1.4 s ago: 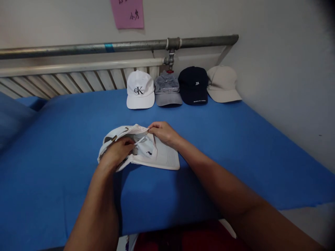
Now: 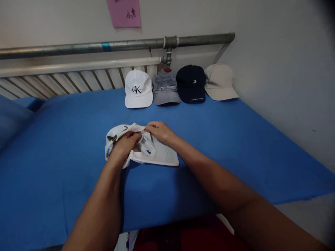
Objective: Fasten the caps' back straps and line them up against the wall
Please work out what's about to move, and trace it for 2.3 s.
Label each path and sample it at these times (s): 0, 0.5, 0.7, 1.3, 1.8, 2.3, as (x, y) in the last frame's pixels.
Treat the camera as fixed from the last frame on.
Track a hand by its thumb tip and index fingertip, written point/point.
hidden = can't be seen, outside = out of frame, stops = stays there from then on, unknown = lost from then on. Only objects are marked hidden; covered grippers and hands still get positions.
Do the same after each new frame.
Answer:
white cap with navy polo logo: (142, 145) (141, 148) (141, 148) (138, 152) (133, 155) (131, 133)
left hand: (142, 133)/(141, 138) (144, 137)/(144, 140) (144, 137)/(145, 137) (130, 127)/(127, 130) (143, 129)/(143, 140) (121, 132)/(119, 118)
right hand: (146, 128)/(147, 133) (149, 126)/(145, 129) (151, 129)/(148, 129) (147, 134)/(150, 136) (143, 139)/(144, 140) (165, 129)/(163, 132)

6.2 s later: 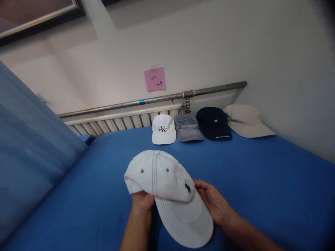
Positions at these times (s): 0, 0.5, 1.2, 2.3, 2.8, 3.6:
white cap with navy polo logo: (169, 191) (173, 180) (177, 193) (183, 189) stops
right hand: (188, 183)/(189, 182) (192, 179)/(191, 177) (195, 165)/(193, 167) (205, 159)/(198, 161) (199, 160)/(198, 159) (201, 157)/(199, 158)

